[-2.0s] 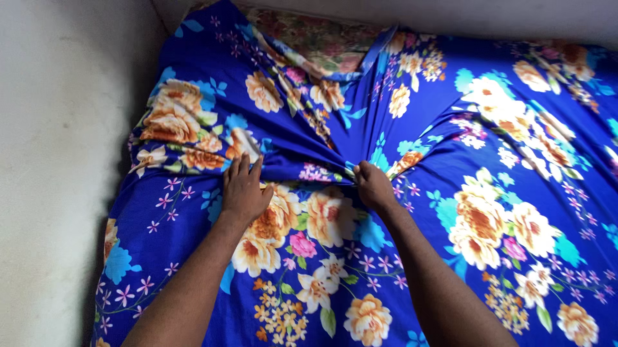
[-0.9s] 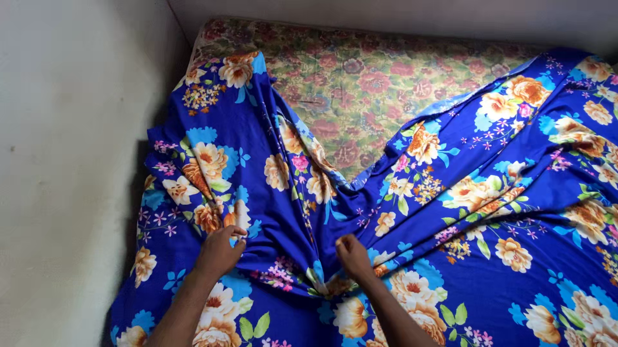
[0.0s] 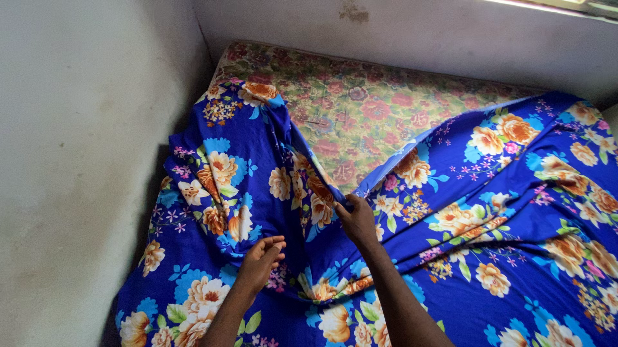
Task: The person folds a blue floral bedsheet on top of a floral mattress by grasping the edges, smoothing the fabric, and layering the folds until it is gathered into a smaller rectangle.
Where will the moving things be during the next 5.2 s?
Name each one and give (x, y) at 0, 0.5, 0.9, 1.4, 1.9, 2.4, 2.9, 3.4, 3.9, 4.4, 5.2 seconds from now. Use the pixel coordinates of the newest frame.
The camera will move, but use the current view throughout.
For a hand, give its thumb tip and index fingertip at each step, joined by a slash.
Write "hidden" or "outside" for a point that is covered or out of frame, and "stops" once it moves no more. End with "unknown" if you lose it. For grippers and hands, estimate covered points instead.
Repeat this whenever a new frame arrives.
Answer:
blue floral bedsheet: (377, 260) (368, 303) (359, 328) (382, 322) (389, 329) (391, 328) (393, 320) (381, 306) (388, 321) (383, 300) (383, 323)
left hand: (278, 246)/(282, 240) (297, 238)/(305, 230) (288, 235)/(292, 223) (299, 235)/(300, 232) (261, 217)/(273, 217) (276, 229)/(284, 229) (240, 217)/(249, 218) (195, 201)/(197, 200) (152, 177)/(147, 155) (172, 220)/(167, 224) (113, 155)/(121, 158)
right hand: (337, 205)/(347, 199) (337, 256)/(348, 245) (331, 301)/(344, 286) (329, 313)/(338, 293) (338, 302)/(343, 286) (329, 253)/(307, 255) (358, 260)/(347, 253) (391, 251)/(380, 247) (453, 218)/(432, 205) (421, 260)/(405, 250) (450, 220)/(436, 210)

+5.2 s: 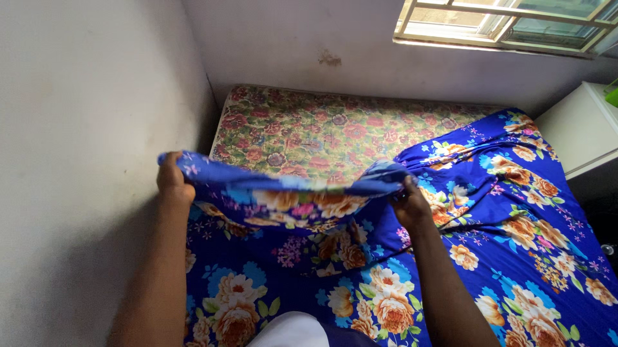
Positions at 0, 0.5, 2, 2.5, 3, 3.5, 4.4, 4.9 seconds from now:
blue floral bedsheet: (377, 251) (373, 249) (373, 253) (371, 253) (366, 240) (356, 269) (368, 291) (368, 319)
left hand: (180, 155)/(179, 161) (171, 226)/(181, 223) (168, 240)/(191, 244) (108, 152)/(132, 154) (82, 204)/(104, 185) (85, 284)/(109, 261) outside outside
right hand: (410, 177)/(400, 173) (409, 226)/(397, 219) (383, 248)/(378, 255) (433, 161)/(411, 158) (455, 205)/(438, 198) (449, 261)/(433, 250) (452, 312)/(433, 304) (451, 346)/(432, 338)

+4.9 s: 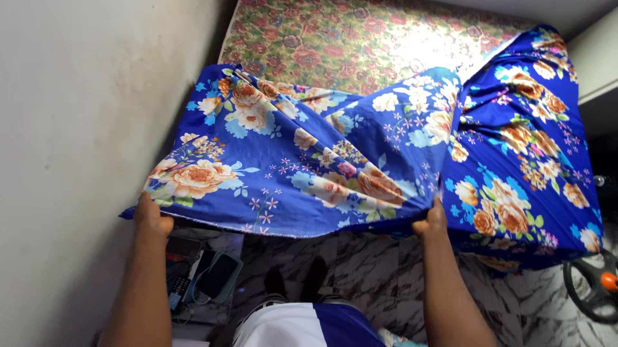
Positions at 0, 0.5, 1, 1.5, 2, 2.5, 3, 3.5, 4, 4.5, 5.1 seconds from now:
blue floral bedsheet: (372, 159) (362, 165) (361, 167) (359, 171) (357, 171) (352, 183) (360, 200) (361, 201) (363, 165) stops
left hand: (144, 190)/(156, 182) (155, 195)/(170, 190) (153, 202)/(163, 194) (142, 197)/(161, 191) (125, 209)/(143, 201) (127, 238)/(143, 229) (133, 271)/(143, 265) (192, 253)/(199, 252) (204, 270)/(207, 266) (180, 251)/(185, 243) (189, 203)/(191, 198)
right hand: (434, 193)/(418, 189) (418, 203)/(401, 197) (420, 221)/(409, 210) (424, 231)/(412, 220) (430, 235)/(417, 225) (427, 264)/(414, 253) (427, 292)/(414, 284) (414, 285)/(409, 283) (394, 281)/(390, 276) (326, 225)/(320, 223) (263, 155)/(260, 156)

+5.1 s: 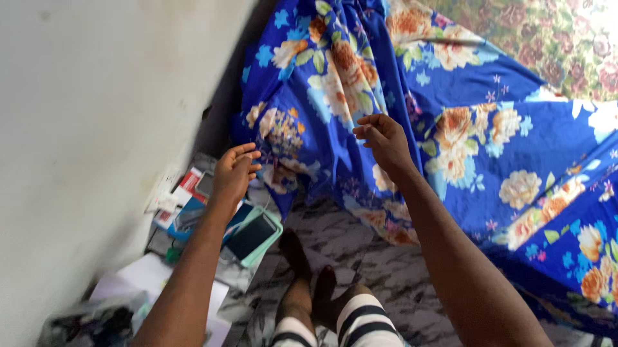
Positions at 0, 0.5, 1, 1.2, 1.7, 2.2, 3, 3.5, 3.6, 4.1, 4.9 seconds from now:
blue floral bedsheet: (435, 145) (435, 145) (421, 111) (417, 94) (404, 87) (388, 88) (389, 68) (349, 98) (340, 107) (335, 107) (331, 110)
left hand: (250, 155)/(254, 147) (297, 79)/(297, 75) (363, 0)/outside outside outside outside (294, 79)/(271, 62) (208, 115)/(202, 106) (207, 120)/(194, 111) (262, 148)/(252, 154) (223, 155)/(222, 158)
right hand: (366, 128)/(361, 125) (377, 45)/(375, 41) (389, 3)/(394, 1) (395, 3)/(398, 3) outside outside (304, 21)/(308, 26) (258, 37)/(260, 42) (249, 45)/(245, 44) (269, 101)/(269, 81) (255, 95)/(260, 91)

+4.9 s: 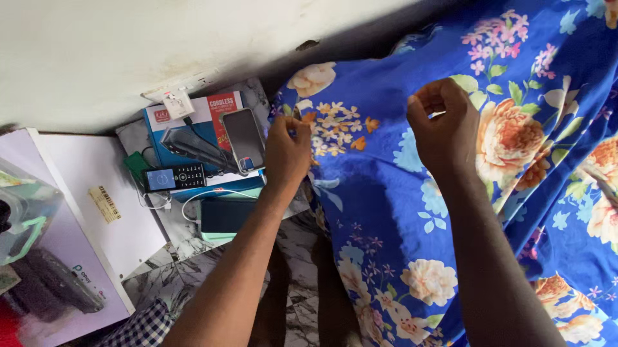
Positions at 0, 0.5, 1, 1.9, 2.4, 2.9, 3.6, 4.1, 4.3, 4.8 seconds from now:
blue floral bedsheet: (468, 193) (487, 219) (508, 242) (497, 308) outside outside outside outside outside (554, 304)
left hand: (306, 124)/(300, 126) (367, 162)/(352, 153) (385, 167)/(372, 167) (422, 216)/(429, 193) (464, 337)/(493, 322) outside outside outside outside outside
right hand: (414, 98)/(423, 99) (498, 165)/(501, 159) (501, 239)/(517, 244) outside/(498, 346) outside outside outside outside outside outside

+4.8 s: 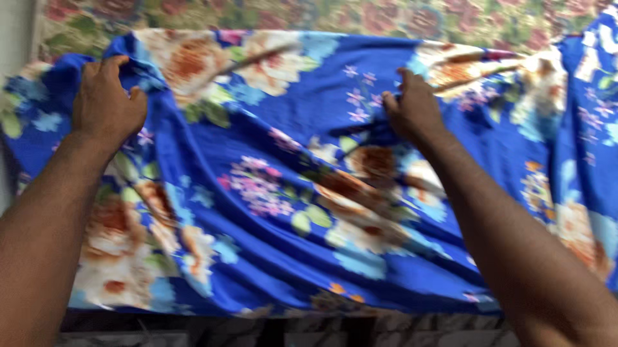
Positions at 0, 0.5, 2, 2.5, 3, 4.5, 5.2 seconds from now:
blue floral bedsheet: (328, 173) (298, 146) hidden (309, 133) (281, 97) (265, 104) (315, 157)
left hand: (141, 89)/(125, 60) (123, 56)/(107, 55) unknown
right hand: (389, 94)/(403, 72) (368, 34)/(380, 12) unknown

